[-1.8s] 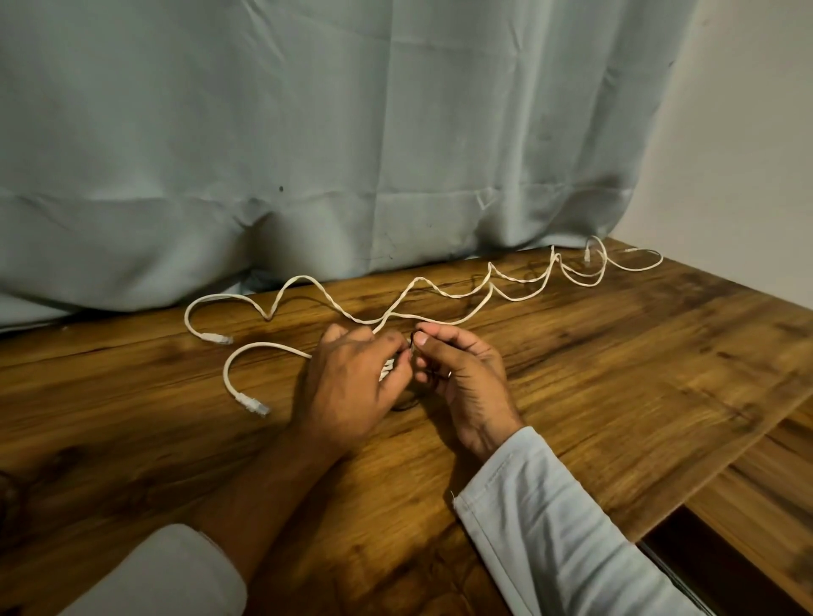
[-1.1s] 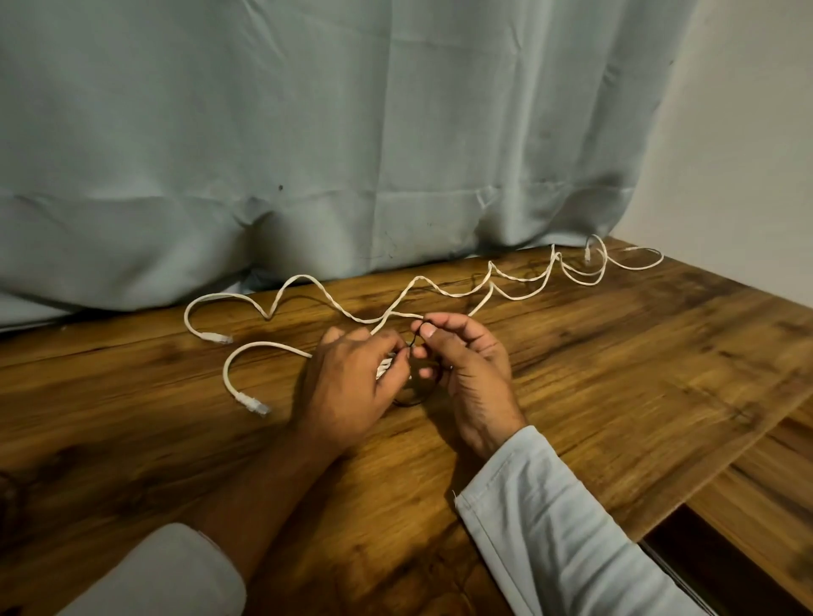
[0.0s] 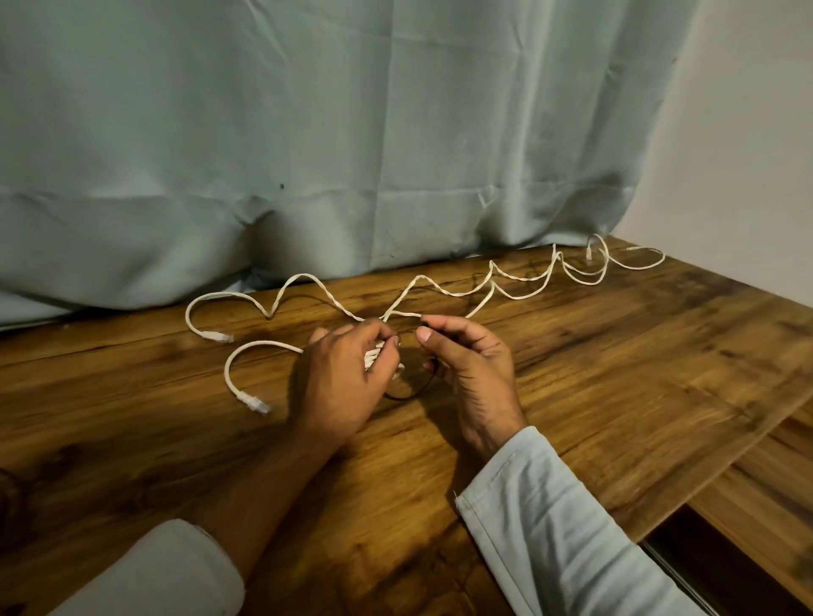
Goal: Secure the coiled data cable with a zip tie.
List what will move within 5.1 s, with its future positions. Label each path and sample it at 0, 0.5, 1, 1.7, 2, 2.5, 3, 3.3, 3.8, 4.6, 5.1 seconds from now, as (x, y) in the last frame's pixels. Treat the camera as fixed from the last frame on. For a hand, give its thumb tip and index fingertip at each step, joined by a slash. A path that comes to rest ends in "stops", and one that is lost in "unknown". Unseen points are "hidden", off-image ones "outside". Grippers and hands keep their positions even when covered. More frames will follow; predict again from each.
coiled white data cable: (377, 359) (382, 364) (382, 368) (385, 373) (389, 376) (396, 377) (397, 378) (391, 380) (405, 389) (409, 382) (418, 383)
black zip tie: (426, 381) (420, 385) (415, 386) (414, 394) (414, 400) (414, 358) (422, 341) (405, 345) (439, 331) (428, 339) (451, 325)
left hand: (392, 337)/(391, 342) (399, 339)/(398, 346) (395, 336)/(399, 343) (398, 338)/(403, 345) (404, 345)/(409, 349) (406, 338)/(413, 329) (407, 336)/(413, 342) (396, 331)/(405, 335) (407, 341)/(417, 353) (414, 324)/(421, 350) (436, 353)/(434, 359)
right hand: (420, 337)/(424, 320) (408, 344)/(411, 327) (408, 340)/(413, 323) (410, 339)/(406, 330) (413, 342)/(413, 333) (427, 334)/(424, 333) (471, 316)/(473, 307) (416, 346)/(410, 325) (460, 317)/(456, 315) (427, 331)/(423, 338) (437, 334)/(436, 339)

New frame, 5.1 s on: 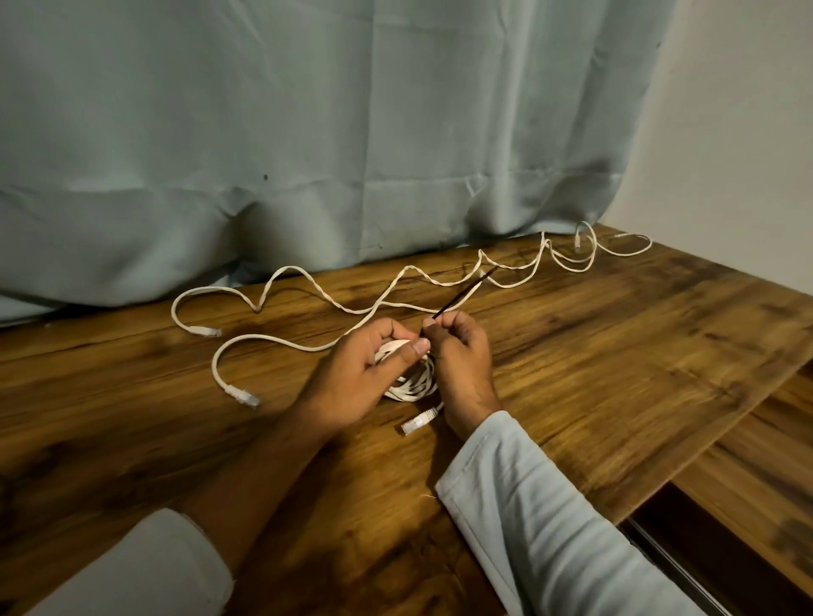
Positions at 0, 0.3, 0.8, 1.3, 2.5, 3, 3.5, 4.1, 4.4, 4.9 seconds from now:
black zip tie: (440, 314) (440, 316) (416, 296) (408, 323) (392, 357) (391, 344) (411, 322) (434, 317) (439, 316) (416, 340)
left hand: (424, 341)/(423, 348) (424, 344)/(422, 350) (399, 323)/(401, 342) (390, 321)/(389, 346) (390, 320)/(397, 348) (386, 312)/(401, 336) (388, 321)/(403, 343) (417, 349)/(415, 355) stops
right hand: (425, 323)/(424, 327) (423, 329)/(425, 335) (413, 323)/(424, 314) (396, 362)/(388, 332) (397, 363)/(400, 345) (397, 347)/(399, 324) (408, 326)/(401, 330) (424, 320)/(425, 342) (421, 330)/(425, 344) (418, 328)/(412, 340)

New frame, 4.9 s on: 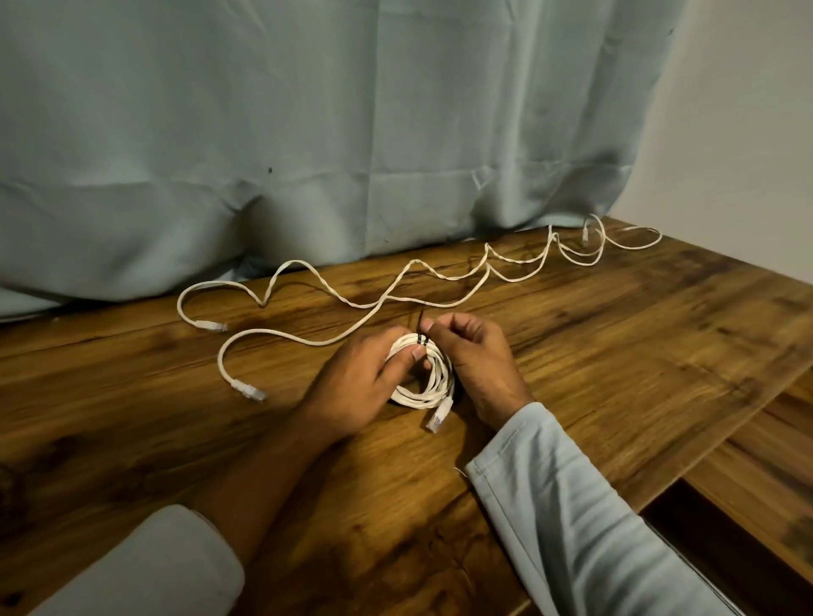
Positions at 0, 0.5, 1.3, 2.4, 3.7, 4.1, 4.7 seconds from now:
coiled white data cable: (420, 373) (411, 356) (405, 361) (420, 375) (405, 365) (404, 362) (406, 358)
black zip tie: (422, 334) (406, 338) (404, 329) (422, 338) (407, 336) (407, 326) (424, 339)
left hand: (419, 343)/(424, 351) (398, 323)/(399, 336) (397, 323)/(412, 324) (415, 347)/(412, 337) (397, 330)/(404, 338) (394, 327)/(404, 331) (415, 346)/(415, 337)
right hand: (425, 323)/(419, 335) (414, 359)/(400, 342) (416, 333)/(408, 326) (425, 329)/(432, 326) (397, 350)/(400, 349) (410, 331)/(413, 329) (427, 333)/(431, 337)

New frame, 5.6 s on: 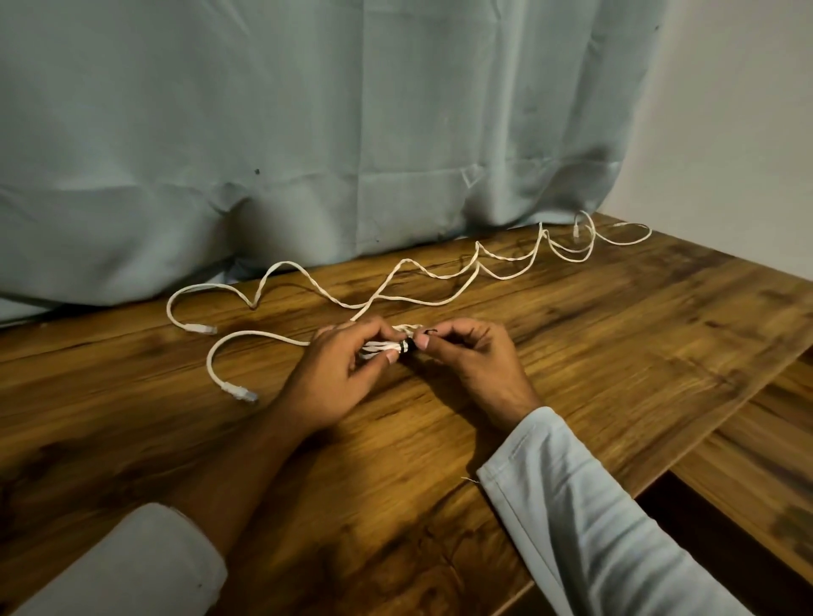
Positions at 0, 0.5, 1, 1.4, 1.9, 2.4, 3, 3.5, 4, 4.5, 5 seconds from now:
black zip tie: (408, 344) (408, 345) (413, 351) (412, 350) (409, 347) (408, 352) (409, 356) (413, 358) stops
left hand: (395, 350)/(403, 341) (397, 351)/(411, 327) (410, 360)/(412, 340) (408, 358)/(412, 342) (401, 358)/(405, 335) (404, 356)/(405, 336) (408, 356)/(407, 335) (405, 359)/(406, 343) stops
right hand: (420, 342)/(416, 339) (428, 340)/(423, 333) (420, 346)/(424, 337) (424, 338)/(424, 334) (421, 343)/(420, 338) (422, 348)/(419, 345) (425, 344)/(420, 339) (426, 355)/(419, 352) (426, 360)/(421, 360) (422, 359)/(417, 358) (425, 361)/(413, 356)

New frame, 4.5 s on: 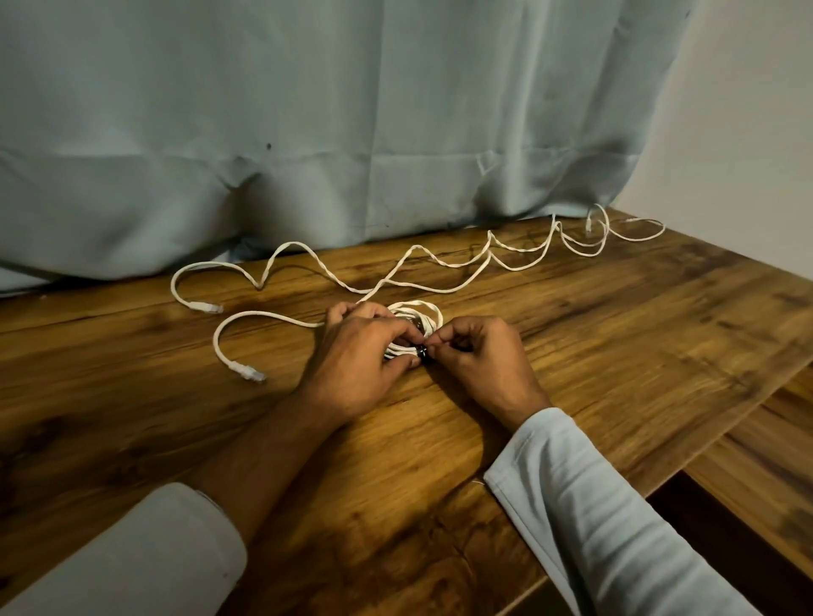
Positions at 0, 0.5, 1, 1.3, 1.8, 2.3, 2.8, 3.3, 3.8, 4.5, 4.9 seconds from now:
black zip tie: (423, 352) (423, 352) (420, 350) (423, 352) (419, 350) (418, 350) (417, 351) (411, 343) (404, 346) (406, 342) (403, 335)
left hand: (418, 352)/(422, 329) (417, 350)/(421, 329) (418, 354)/(422, 333) (422, 357)/(424, 336) (416, 359)/(420, 339) (413, 357)/(418, 337) (410, 349)/(415, 344) (394, 330)/(398, 335) (405, 320)/(409, 320) (406, 322)/(398, 338) (404, 304)/(401, 322)
right hand: (433, 347)/(428, 346) (436, 350)/(424, 344) (431, 347)/(431, 331) (431, 347)/(435, 342) (432, 350)/(424, 344) (427, 349)/(420, 342) (427, 353)/(424, 344) (419, 357)/(407, 330) (406, 358)/(411, 338) (416, 355)/(414, 338) (418, 343)/(416, 329)

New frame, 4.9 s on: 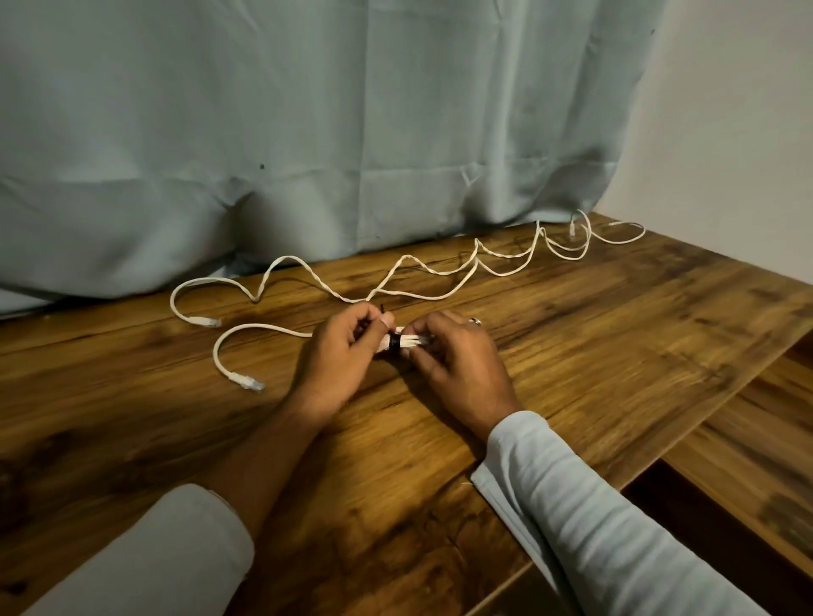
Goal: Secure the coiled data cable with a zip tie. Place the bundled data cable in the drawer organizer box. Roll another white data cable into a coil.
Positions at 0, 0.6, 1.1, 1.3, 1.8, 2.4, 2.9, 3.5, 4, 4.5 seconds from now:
coiled white data cable: (404, 340) (411, 344) (464, 355) (536, 360) outside outside outside hidden hidden hidden
black zip tie: (394, 342) (418, 319) (476, 328) (548, 332) outside outside outside hidden hidden hidden
left hand: (394, 312)/(392, 329) (386, 332)/(392, 316) (432, 348)/(435, 332) (501, 352)/(500, 335) outside outside outside (783, 386)/(780, 382) (371, 310)/(374, 306) (269, 341)/(263, 319)
right hand: (409, 349)/(407, 335) (431, 356)/(433, 325) (488, 373)/(491, 346) (559, 380)/(560, 355) outside outside outside outside (427, 335)/(425, 314) (324, 348)/(323, 320)

